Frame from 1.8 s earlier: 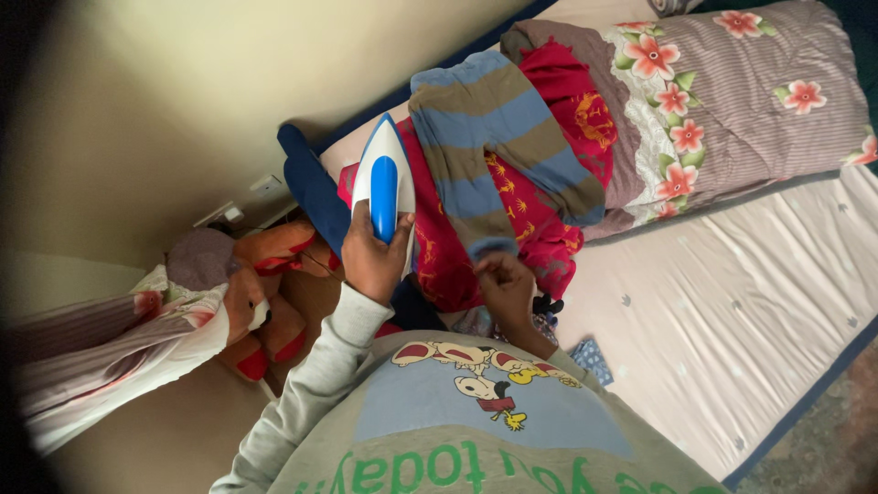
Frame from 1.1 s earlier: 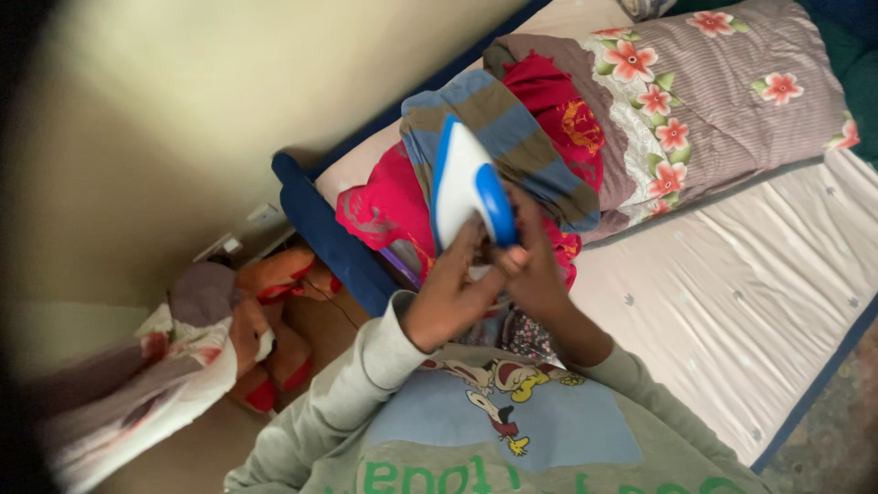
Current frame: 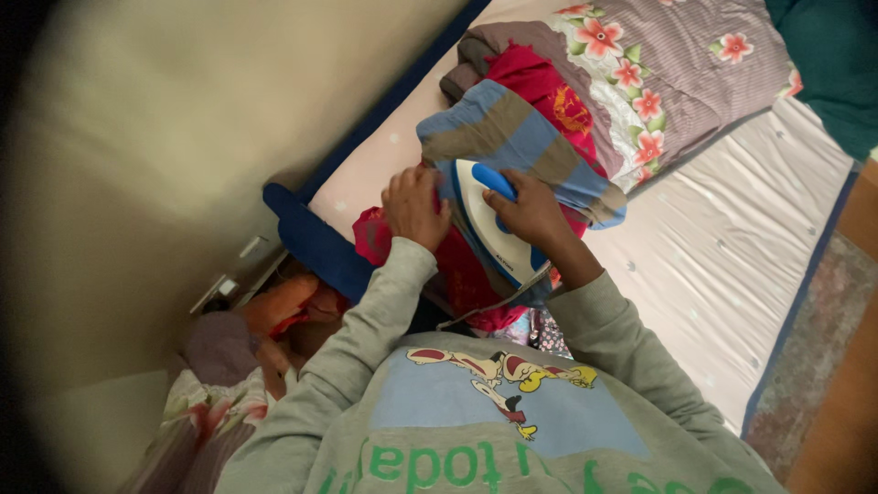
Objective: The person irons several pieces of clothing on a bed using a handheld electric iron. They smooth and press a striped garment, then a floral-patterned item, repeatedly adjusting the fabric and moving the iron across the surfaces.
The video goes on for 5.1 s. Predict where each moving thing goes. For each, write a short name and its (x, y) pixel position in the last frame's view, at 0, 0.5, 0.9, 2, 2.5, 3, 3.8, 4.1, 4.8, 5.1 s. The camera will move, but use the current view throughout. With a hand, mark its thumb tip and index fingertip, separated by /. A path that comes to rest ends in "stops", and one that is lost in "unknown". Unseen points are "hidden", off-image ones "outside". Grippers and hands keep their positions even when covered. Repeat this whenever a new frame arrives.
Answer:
blue and white electric iron: (497, 220) (483, 220) (460, 201) (440, 210) (426, 186) (437, 201) (438, 187) (442, 215) (438, 237) (430, 228)
left hand: (445, 204)/(435, 179) (432, 202)/(429, 154) (436, 202)/(438, 123) (412, 222)/(412, 132) (409, 215)/(400, 123) (408, 222)/(396, 126) (404, 219)/(394, 129) (401, 172)/(396, 136) (384, 160)/(389, 146) (388, 159)/(395, 145)
right hand: (487, 194)/(496, 178) (499, 156)/(495, 169) (450, 208)/(473, 164) (429, 203)/(461, 182) (413, 148)/(435, 137) (428, 153)/(450, 145) (429, 136)/(450, 128) (426, 170)/(441, 157) (411, 204)/(423, 194) (405, 191)/(418, 174)

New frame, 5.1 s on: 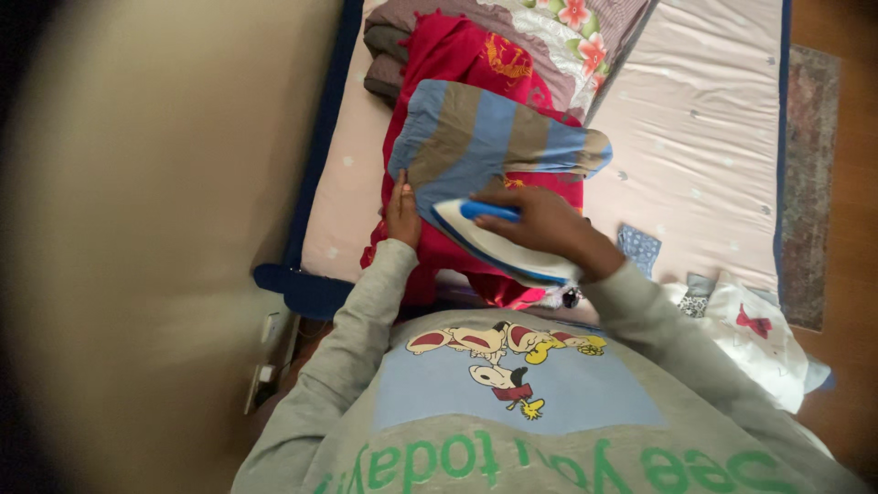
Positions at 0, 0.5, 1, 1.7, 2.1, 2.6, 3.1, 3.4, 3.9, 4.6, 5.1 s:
blue and white electric iron: (503, 239) (561, 272) (565, 247) (585, 243) (501, 189) (526, 241) (520, 237) (514, 231) (531, 248) (533, 247) (535, 254)
blue and brown striped child's pants: (475, 154) (475, 154) (475, 154) (472, 132) (456, 116) stops
left hand: (408, 186)/(403, 167) (404, 185)/(397, 170) (499, 212)/(504, 180) (500, 183)/(492, 136) (451, 194)/(442, 153) (442, 196)/(420, 157) stops
right hand: (478, 224)/(474, 198) (535, 248)/(541, 223) (552, 211)/(562, 194) (579, 209)/(596, 188) (489, 164)/(500, 137) (501, 222)/(499, 195) (490, 214)/(490, 191) (484, 211)/(487, 187) (500, 224)/(502, 203) (507, 229)/(509, 201) (508, 231)/(514, 206)

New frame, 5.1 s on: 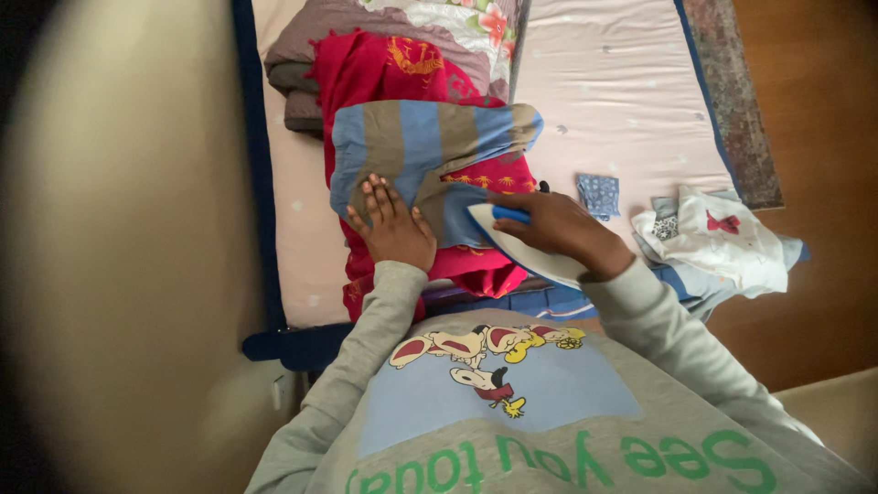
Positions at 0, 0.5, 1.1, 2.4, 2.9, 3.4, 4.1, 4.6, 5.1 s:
blue and white electric iron: (530, 240) (505, 231) (607, 234) (484, 221) (472, 216) (479, 222) (474, 221) (445, 181) (448, 188)
left hand: (415, 211)/(382, 181) (413, 211)/(380, 182) (497, 258)/(500, 207) (402, 221)/(373, 212) (412, 183)/(392, 153) (409, 179)/(397, 147) (401, 176)/(395, 147) (394, 175)/(391, 152) (404, 178)/(391, 154)
right hand: (496, 227)/(493, 200) (475, 212)/(477, 187) (585, 199)/(590, 168) (455, 177)/(458, 160) (450, 180)/(444, 148) (458, 190)/(448, 159) (451, 192)/(441, 162) (423, 140)/(419, 108) (424, 148)/(418, 112)

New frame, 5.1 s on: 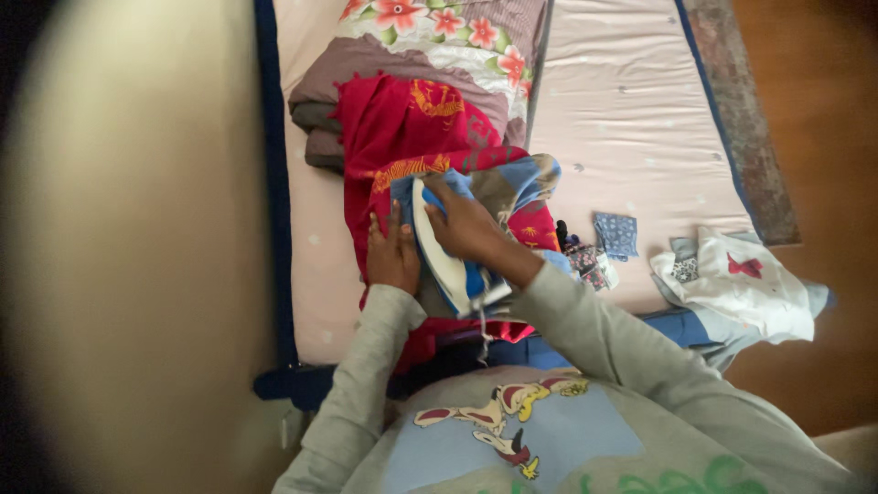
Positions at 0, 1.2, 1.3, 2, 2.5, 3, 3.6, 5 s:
blue and white electric iron: (450, 247) (587, 288) (604, 298) (748, 233) (621, 260) (581, 356) (558, 320) (572, 239)
blue and brown striped child's pants: (466, 226) (476, 249) (477, 249) (497, 288) (458, 237) (450, 239) (440, 227) (484, 170)
left hand: (408, 230)/(395, 205) (386, 270)/(391, 265) (391, 266)/(396, 259) (363, 217)/(365, 212) (400, 261)/(349, 240) (390, 273)/(363, 261) (377, 254)/(358, 252) (459, 236)/(422, 221)
right hand: (426, 209)/(422, 173) (565, 306)/(569, 289) (584, 308)/(588, 294) (729, 227)/(733, 213) (597, 239)/(599, 235) (529, 350)/(537, 327) (518, 331)/(519, 326) (550, 232)/(532, 196)

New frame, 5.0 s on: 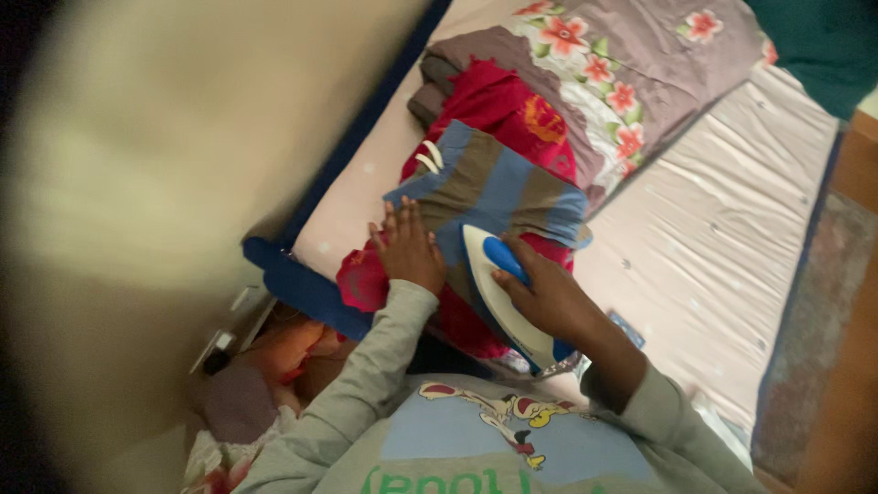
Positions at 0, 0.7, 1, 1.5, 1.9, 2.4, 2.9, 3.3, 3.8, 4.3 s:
blue and white electric iron: (513, 295) (516, 274) (490, 255) (517, 287) (483, 245) (522, 278) (521, 258) (492, 248) (540, 314) (507, 257)
blue and brown striped child's pants: (487, 209) (487, 209) (487, 209) (487, 209) (487, 209) (487, 209) (497, 189) (500, 193) (508, 200) (526, 209)
left hand: (434, 236)/(412, 201) (430, 230)/(407, 200) (424, 231)/(394, 200) (424, 237)/(413, 201) (420, 233)/(409, 199) (417, 228)/(402, 195) (413, 146)/(394, 133) (416, 162)/(377, 144) (436, 180)/(417, 165) (426, 180)/(414, 169)
right hand: (497, 273)/(507, 238) (491, 248)/(484, 214) (463, 229)/(454, 197) (487, 264)/(476, 231) (453, 215)/(444, 188) (491, 253)/(476, 226) (508, 242)/(505, 202) (475, 232)/(472, 193) (521, 310)/(507, 303) (485, 234)/(477, 231)

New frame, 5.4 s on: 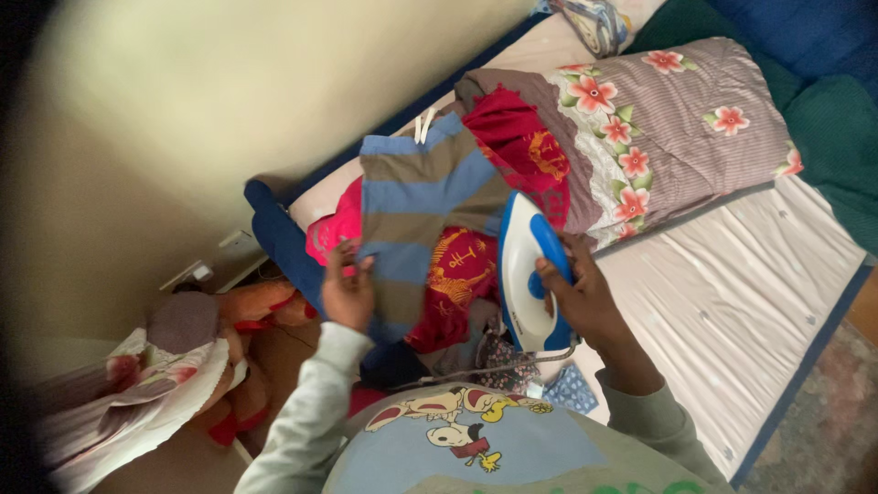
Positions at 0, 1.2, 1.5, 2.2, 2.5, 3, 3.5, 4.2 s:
blue and white electric iron: (535, 274) (472, 200) (455, 180) (470, 200) (510, 230) (568, 252) (561, 255) (555, 221)
blue and brown striped child's pants: (423, 206) (426, 199) (426, 199) (426, 199) (426, 199) (451, 201) (450, 195) (433, 180)
left hand: (368, 257)/(349, 237) (403, 152)/(390, 128) (404, 151)/(394, 127) (406, 153)/(395, 134) (426, 153)/(394, 125) (438, 130)/(421, 121) (435, 99)/(423, 89) (435, 123)/(428, 95)
right hand: (539, 264)/(549, 238) (453, 175)/(459, 161) (437, 145)/(449, 132) (453, 172)/(461, 161) (495, 200)/(507, 187) (551, 247)/(547, 250) (537, 249)/(548, 255) (529, 222)/(546, 228)

